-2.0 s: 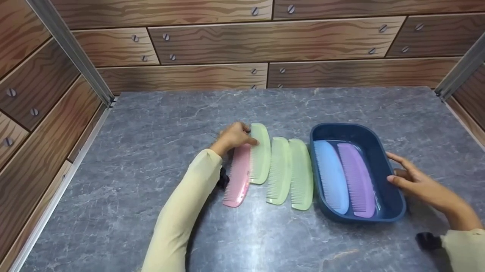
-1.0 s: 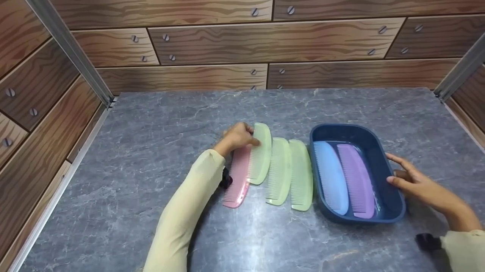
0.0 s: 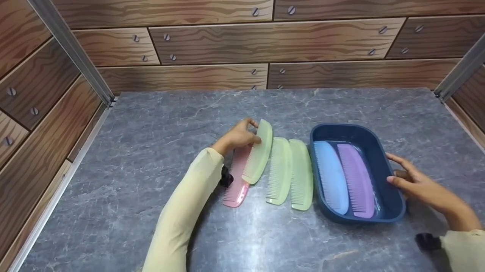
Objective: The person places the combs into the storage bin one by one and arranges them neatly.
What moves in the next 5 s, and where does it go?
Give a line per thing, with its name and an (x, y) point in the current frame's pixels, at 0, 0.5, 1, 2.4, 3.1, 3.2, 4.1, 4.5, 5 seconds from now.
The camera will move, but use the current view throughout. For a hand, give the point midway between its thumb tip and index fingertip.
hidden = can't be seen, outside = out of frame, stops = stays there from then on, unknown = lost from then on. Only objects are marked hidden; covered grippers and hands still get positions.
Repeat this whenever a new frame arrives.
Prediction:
light green comb: (259, 153) (261, 149) (261, 142) (292, 130) (319, 135) (323, 137) (350, 151) (355, 154) (366, 163)
left hand: (265, 139) (266, 134) (263, 126) (286, 108) (310, 113) (314, 114) (344, 127) (350, 130) (361, 139)

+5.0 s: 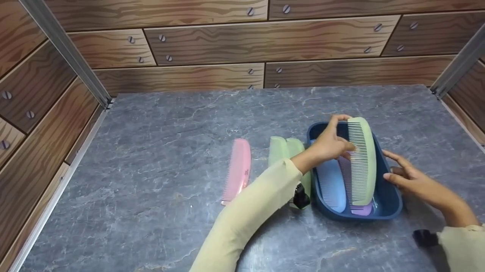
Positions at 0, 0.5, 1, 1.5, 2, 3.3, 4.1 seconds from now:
light green comb: (363, 160) (361, 161) (357, 162) (359, 167) (359, 168) (359, 176) (360, 177)
left hand: (358, 137) (353, 138) (350, 137) (351, 141) (351, 142) (359, 154) (357, 167)

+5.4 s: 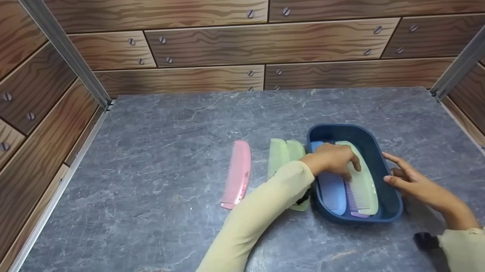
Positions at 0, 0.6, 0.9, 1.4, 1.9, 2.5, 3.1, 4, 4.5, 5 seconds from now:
left hand: (359, 179) (362, 183) (359, 182) (359, 180) (357, 161) (311, 132) (271, 127) (251, 141) (246, 148) (245, 152)

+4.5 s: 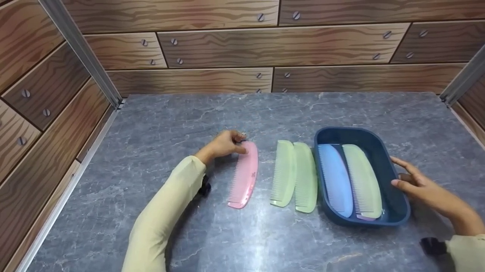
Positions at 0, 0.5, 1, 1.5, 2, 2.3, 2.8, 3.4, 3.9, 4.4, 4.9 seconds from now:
pink comb: (246, 175) (245, 175) (245, 176) (245, 178) (245, 180) (246, 180) (247, 180) (248, 174) (255, 158) (270, 148) (285, 143)
left hand: (253, 149) (252, 153) (250, 154) (249, 157) (248, 158) (250, 158) (251, 154) (254, 148) (255, 131) (268, 121) (280, 115)

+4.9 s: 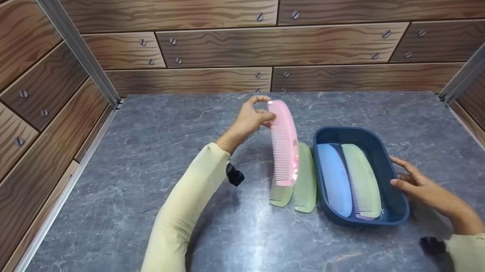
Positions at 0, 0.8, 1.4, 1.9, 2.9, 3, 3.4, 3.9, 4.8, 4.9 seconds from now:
pink comb: (284, 143) (324, 149) (336, 158) (336, 166) (334, 168) (333, 168) (332, 169) (331, 173) (335, 179) (335, 179)
left hand: (279, 115) (316, 120) (326, 129) (330, 137) (330, 140) (329, 140) (326, 141) (327, 141) (319, 136) (318, 136)

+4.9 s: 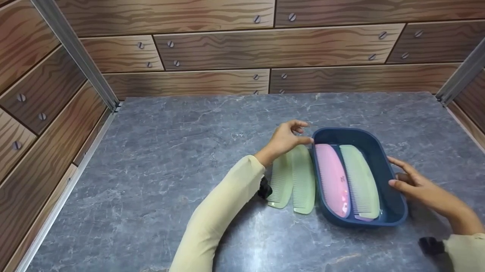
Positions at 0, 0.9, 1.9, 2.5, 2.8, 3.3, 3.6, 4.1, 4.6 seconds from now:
left hand: (316, 137) (297, 140) (285, 145) (284, 149) (284, 151) (285, 152) (285, 155) (282, 154) (281, 149)

